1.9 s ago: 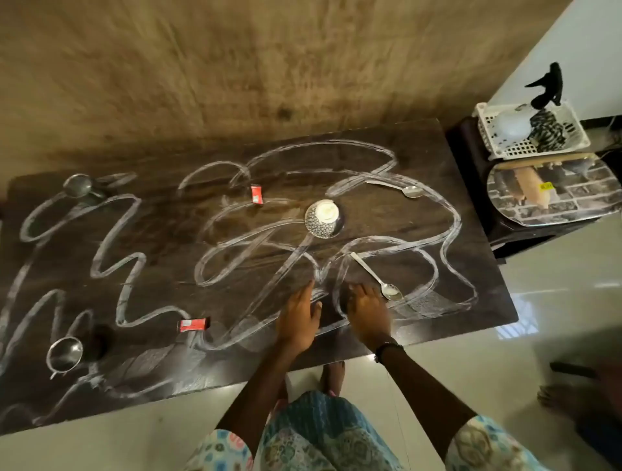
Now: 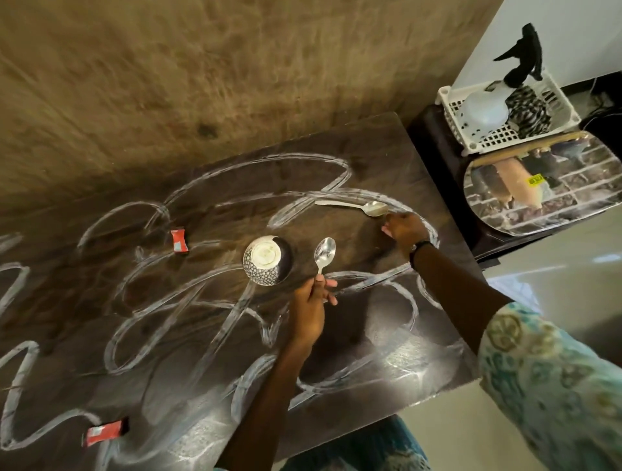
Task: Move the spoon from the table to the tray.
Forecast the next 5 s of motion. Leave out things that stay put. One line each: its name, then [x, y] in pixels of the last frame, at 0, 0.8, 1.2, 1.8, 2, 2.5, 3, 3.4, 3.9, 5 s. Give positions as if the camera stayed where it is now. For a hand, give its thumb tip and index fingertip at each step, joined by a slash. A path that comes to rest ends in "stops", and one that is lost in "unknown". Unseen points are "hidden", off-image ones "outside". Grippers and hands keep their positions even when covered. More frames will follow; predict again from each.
steel spoon: [320, 272] [369, 255] [394, 256] [415, 250] [407, 243] [458, 220] [510, 205] [507, 198] [507, 193] [517, 187]
steel spoon: [355, 206] [373, 263] [399, 253] [419, 248] [411, 242] [464, 218] [515, 203] [511, 196] [509, 192] [517, 187]
left hand: [318, 277]/[336, 285] [360, 248]/[386, 262] [387, 255]/[409, 265] [409, 254]/[427, 267] [405, 243]/[424, 247] [451, 221]/[471, 226] [480, 220]/[480, 216] [462, 241]/[465, 238] [460, 245]/[461, 243] [376, 265]/[383, 260]
right hand: [387, 217]/[383, 220] [383, 225]/[376, 217] [398, 225]/[396, 217] [420, 221]/[420, 212] [438, 249]/[431, 255] [457, 247]/[447, 235] [508, 223]/[499, 222] [512, 207]/[511, 207] [507, 202]/[502, 200] [401, 234]/[395, 223]

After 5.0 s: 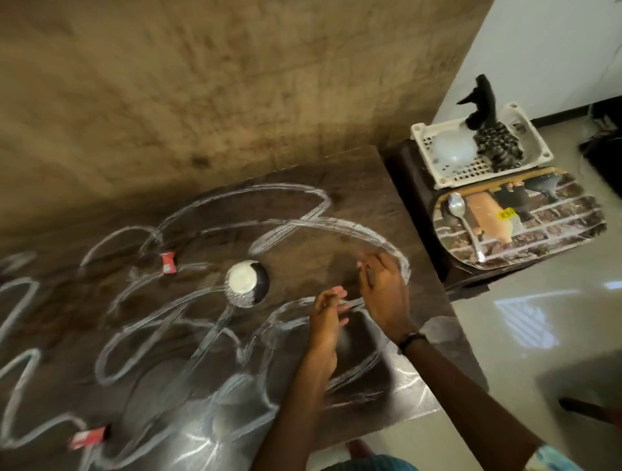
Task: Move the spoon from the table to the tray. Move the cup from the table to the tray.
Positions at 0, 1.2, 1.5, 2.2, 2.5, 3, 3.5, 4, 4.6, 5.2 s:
small steel cup: hidden outside outside outside outside outside outside outside outside [190, 357]
small steel cup: hidden outside outside outside outside outside outside outside [51, 346] [239, 327]
left hand: [337, 294]/[345, 289] outside outside outside outside outside outside outside outside [184, 370]/[184, 385]
right hand: [363, 265]/[360, 254] [83, 433]/[91, 426] [47, 443]/[54, 438] outside outside outside outside outside [61, 357]/[61, 368] [247, 343]/[249, 351]

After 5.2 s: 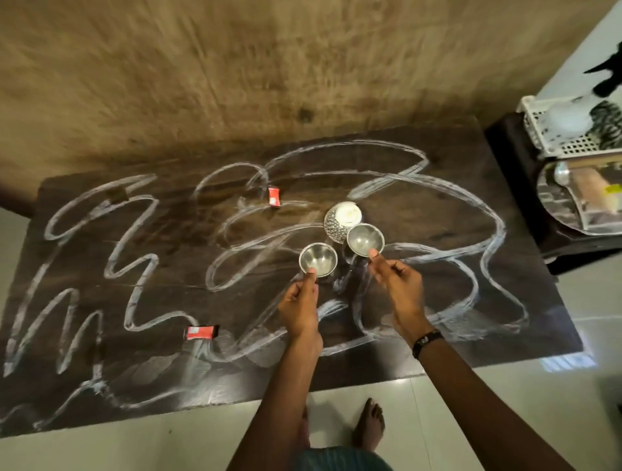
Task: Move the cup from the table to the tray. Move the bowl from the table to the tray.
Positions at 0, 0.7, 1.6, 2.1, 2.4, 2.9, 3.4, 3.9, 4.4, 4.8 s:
small steel cup: [318, 261] [434, 215] [613, 166] [610, 169] stops
small steel cup: [364, 241] [473, 209] outside outside stops
left hand: [313, 272]/[316, 282] [423, 223]/[429, 229] [615, 168]/[608, 180] [617, 170]/[610, 183] [618, 170]/[609, 183] [621, 172]/[601, 170] [499, 195]/[497, 191] [352, 239]/[347, 235] [341, 229]/[320, 218] [352, 223]/[325, 217]
right hand: [373, 255]/[373, 263] [480, 220]/[479, 233] outside outside outside outside [534, 183]/[548, 165] [390, 227]/[398, 211] [359, 231]/[370, 208] [357, 232]/[365, 210]

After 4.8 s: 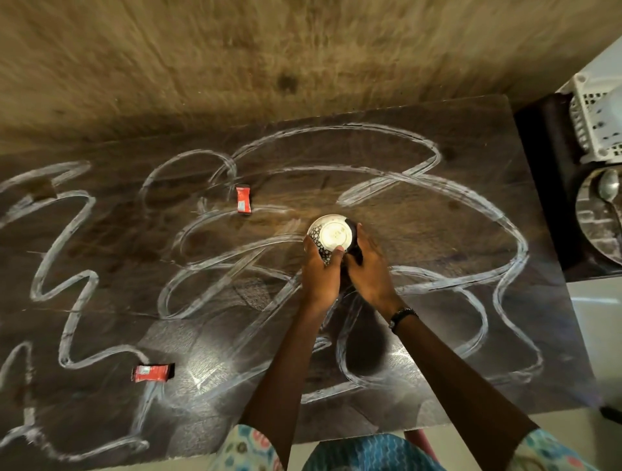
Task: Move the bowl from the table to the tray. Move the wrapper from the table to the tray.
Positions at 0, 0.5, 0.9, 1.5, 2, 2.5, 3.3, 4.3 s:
black and white patterned bowl: [332, 238] [336, 268] [348, 295] [474, 282] outside outside outside outside
left hand: [340, 246]/[307, 232] [329, 274]/[315, 267] [299, 283]/[323, 280] [445, 272]/[442, 265] outside outside outside [244, 347]/[245, 332]
right hand: [346, 254]/[359, 224] [361, 273]/[368, 245] [378, 311]/[368, 290] [517, 297]/[511, 271] outside outside outside [298, 312]/[294, 315]

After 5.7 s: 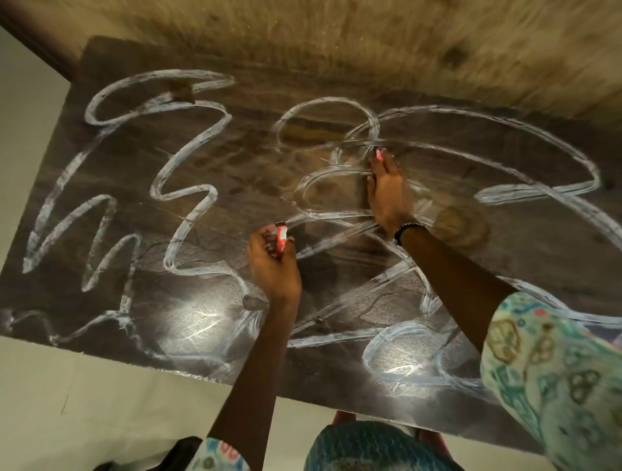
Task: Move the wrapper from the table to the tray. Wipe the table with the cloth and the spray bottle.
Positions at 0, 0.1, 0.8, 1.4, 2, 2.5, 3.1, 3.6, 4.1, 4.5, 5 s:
red wrapper: [281, 239] [285, 238] [451, 251] outside outside outside stops
red wrapper: [378, 154] [376, 162] [443, 245] outside outside outside stops
left hand: [290, 238]/[273, 228] [293, 237]/[277, 227] [430, 260]/[436, 249] outside outside outside outside outside outside outside outside
right hand: [375, 174]/[376, 149] [379, 180]/[377, 159] [452, 260]/[462, 250] outside outside outside outside outside outside outside outside

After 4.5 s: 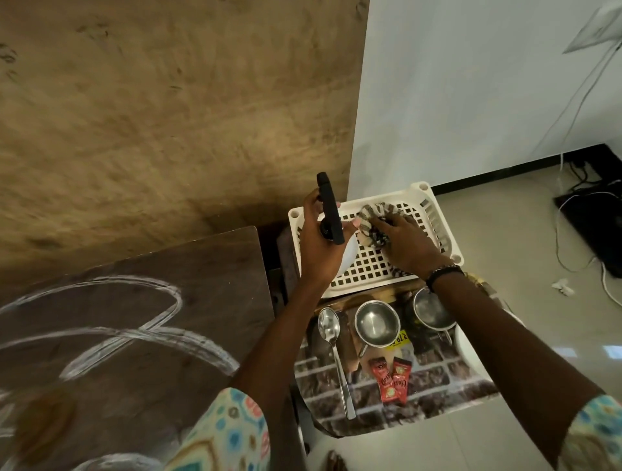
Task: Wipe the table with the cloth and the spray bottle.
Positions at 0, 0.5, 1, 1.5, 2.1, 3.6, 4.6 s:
white spray bottle with black trigger: [336, 240] [298, 225] outside outside outside outside outside
black and white checked cloth: [378, 224] [366, 204] [144, 331] outside outside outside outside
left hand: [360, 223]/[328, 195] [309, 185]/[287, 167] outside outside outside outside outside
right hand: [385, 240]/[373, 210] [382, 221]/[360, 186] [162, 357]/[130, 317] outside outside outside outside

